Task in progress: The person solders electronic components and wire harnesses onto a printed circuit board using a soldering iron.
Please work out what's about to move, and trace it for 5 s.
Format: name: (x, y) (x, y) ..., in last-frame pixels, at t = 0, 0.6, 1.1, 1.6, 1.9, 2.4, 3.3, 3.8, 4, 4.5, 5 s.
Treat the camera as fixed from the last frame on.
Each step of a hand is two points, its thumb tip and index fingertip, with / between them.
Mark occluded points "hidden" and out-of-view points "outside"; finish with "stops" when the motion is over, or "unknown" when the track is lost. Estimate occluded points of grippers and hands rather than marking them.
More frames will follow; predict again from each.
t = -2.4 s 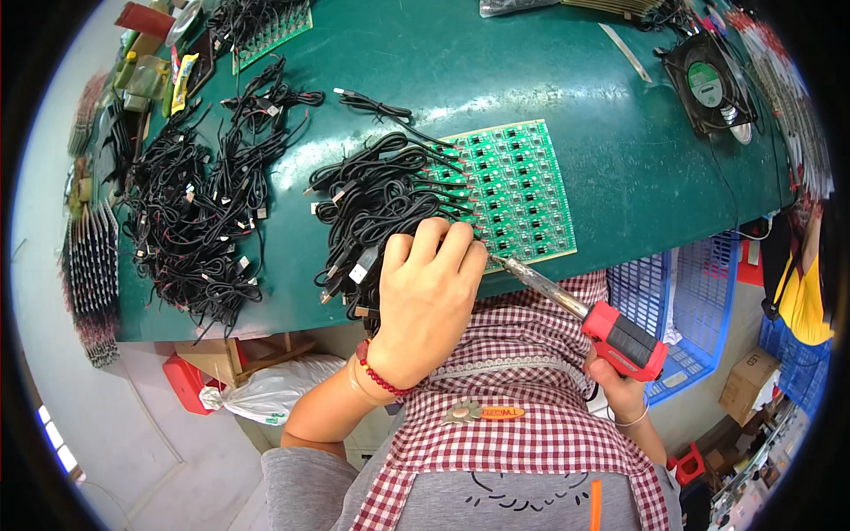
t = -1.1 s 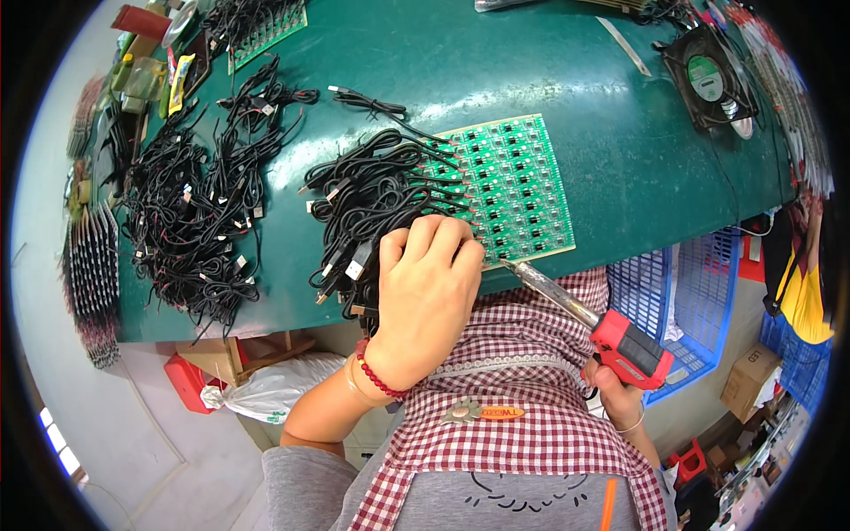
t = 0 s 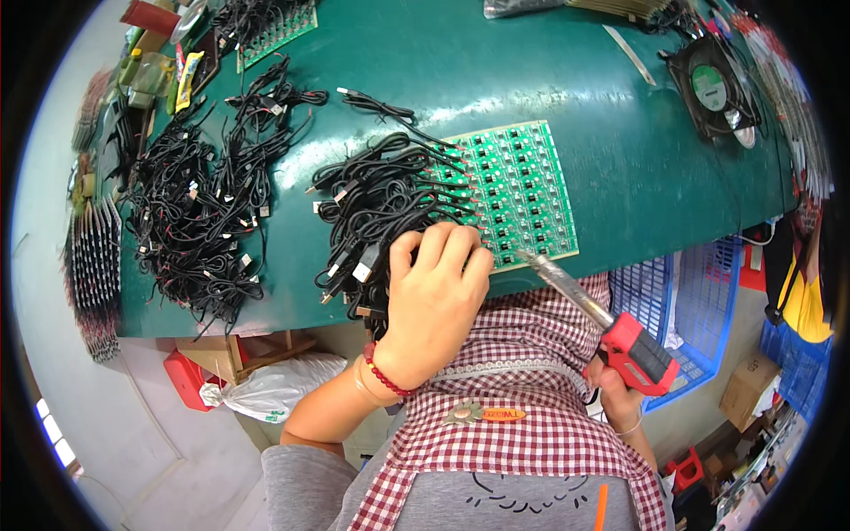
red soldering gun: (631, 345) (694, 292) (678, 178) (608, 140) (599, 150) (597, 134) (637, 225) (619, 228) (637, 229) (639, 232) (628, 239)
coiled black USB cable: (304, 97) (318, 85) (361, 167) (454, 335) (451, 333) (546, 202) (378, 174) (375, 178) (376, 177) (372, 176) (368, 174)
left hand: (477, 270)/(480, 261) (327, 91)/(324, 77) (460, 100)/(463, 126) (524, 218)/(516, 246) (527, 228)/(521, 255) (523, 202)/(514, 199) (481, 138)/(470, 138) (479, 140)/(469, 140) (481, 140)/(470, 139) (480, 136)/(474, 135) (485, 142)/(482, 139)
right hand: (594, 375)/(592, 365) (675, 320)/(660, 284) (613, 230)/(629, 172) (550, 208)/(556, 188) (556, 222)/(565, 197) (555, 205)/(561, 188) (611, 267)/(616, 248) (597, 272)/(604, 244) (612, 267)/(615, 250) (617, 269)/(618, 248) (604, 282)/(609, 266)

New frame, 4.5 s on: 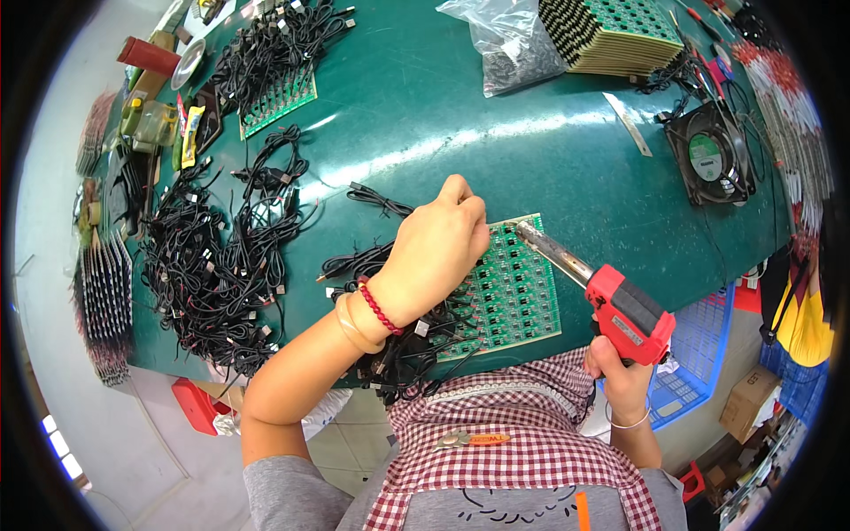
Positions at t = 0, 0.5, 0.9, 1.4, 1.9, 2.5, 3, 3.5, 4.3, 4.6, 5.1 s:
red soldering gun: (620, 304) (609, 311) (603, 317) (602, 319) (616, 320) (609, 321) (617, 319) (644, 312) (673, 306) (682, 297) (607, 254)
coiled black USB cable: hidden hidden hidden hidden hidden hidden hidden hidden (312, 208) (310, 244) (486, 310)
right hand: (596, 339)/(600, 318) (583, 351)/(590, 334) (575, 356)/(583, 333) (573, 358)/(581, 335) (589, 352)/(593, 343) (576, 356)/(583, 340) (594, 348)/(593, 354) (612, 337)/(615, 313) (644, 329)/(643, 304) (646, 323)/(644, 291) (554, 309)/(562, 286)

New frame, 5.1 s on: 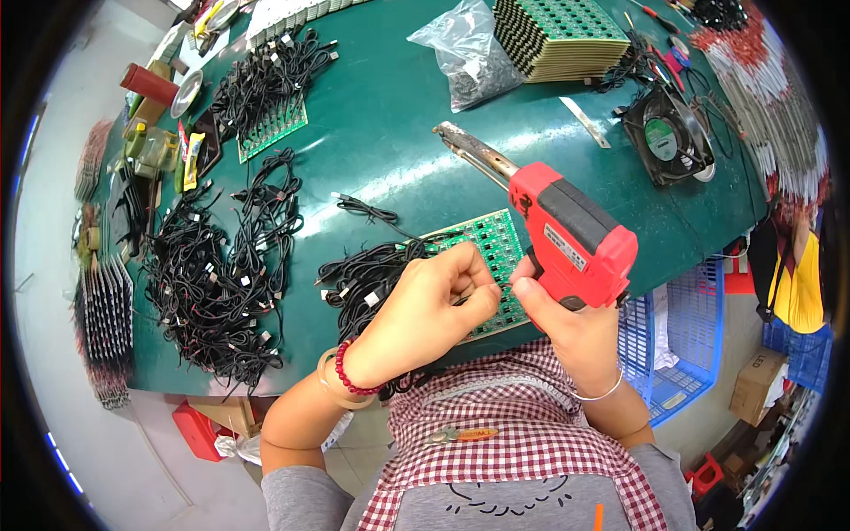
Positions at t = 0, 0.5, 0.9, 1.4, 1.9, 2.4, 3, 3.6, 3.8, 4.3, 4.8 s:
red soldering gun: (563, 228) (562, 231) (544, 244) (555, 239) (616, 293) (584, 300) (584, 300) (593, 304) (593, 304) (579, 304) (584, 305)
coiled black USB cable: (464, 293) (471, 302) (475, 295) (474, 308) (364, 249) (368, 246) (369, 233) (371, 230) (373, 229) (370, 235) (368, 240)
left hand: (491, 293)/(478, 294) (501, 297)/(490, 299) (493, 290)/(480, 292) (489, 300)/(482, 297) (454, 232)/(442, 237) stops
right hand: (522, 282)/(527, 261) (519, 293)/(525, 271) (516, 300)/(523, 276) (525, 294)/(529, 277) (590, 336)/(593, 319) (566, 338)/(570, 313) (564, 338)/(569, 314) (567, 345)/(571, 321) (568, 344)/(573, 320) (558, 343)/(563, 320) (562, 343)/(567, 321)

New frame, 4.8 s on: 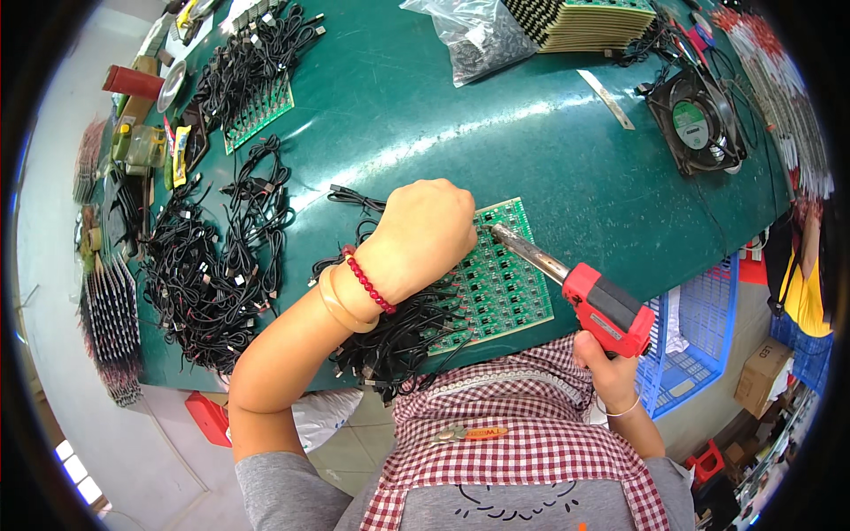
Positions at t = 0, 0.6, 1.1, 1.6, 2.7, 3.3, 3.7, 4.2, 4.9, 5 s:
red soldering gun: (598, 301) (611, 301) (767, 324) (778, 292) (587, 317) (585, 318) (596, 318) (581, 320) (598, 315) (592, 314)
left hand: (459, 223)/(443, 224) (458, 223)/(441, 224) (456, 225)/(439, 228) (456, 225)/(438, 226) (466, 231)/(458, 230) stops
right hand: (572, 342)/(578, 317) (587, 337)/(591, 324) (744, 327)/(741, 296) (760, 284)/(759, 268) (565, 346)/(567, 346) (566, 346)/(565, 349) (565, 351)/(570, 332) (558, 346)/(563, 345) (573, 345)/(576, 323) (568, 345)/(572, 323)

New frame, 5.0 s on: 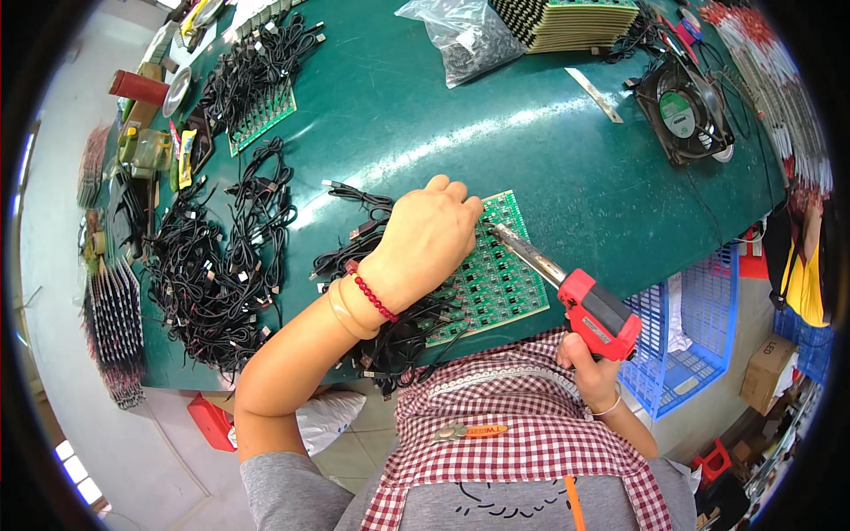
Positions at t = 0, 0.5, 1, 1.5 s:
red soldering gun: (591, 307) (584, 304) (598, 307) (608, 297)
right hand: (568, 338)/(571, 316) (563, 337)/(563, 333) (570, 339)/(573, 336) (581, 329)/(582, 304)

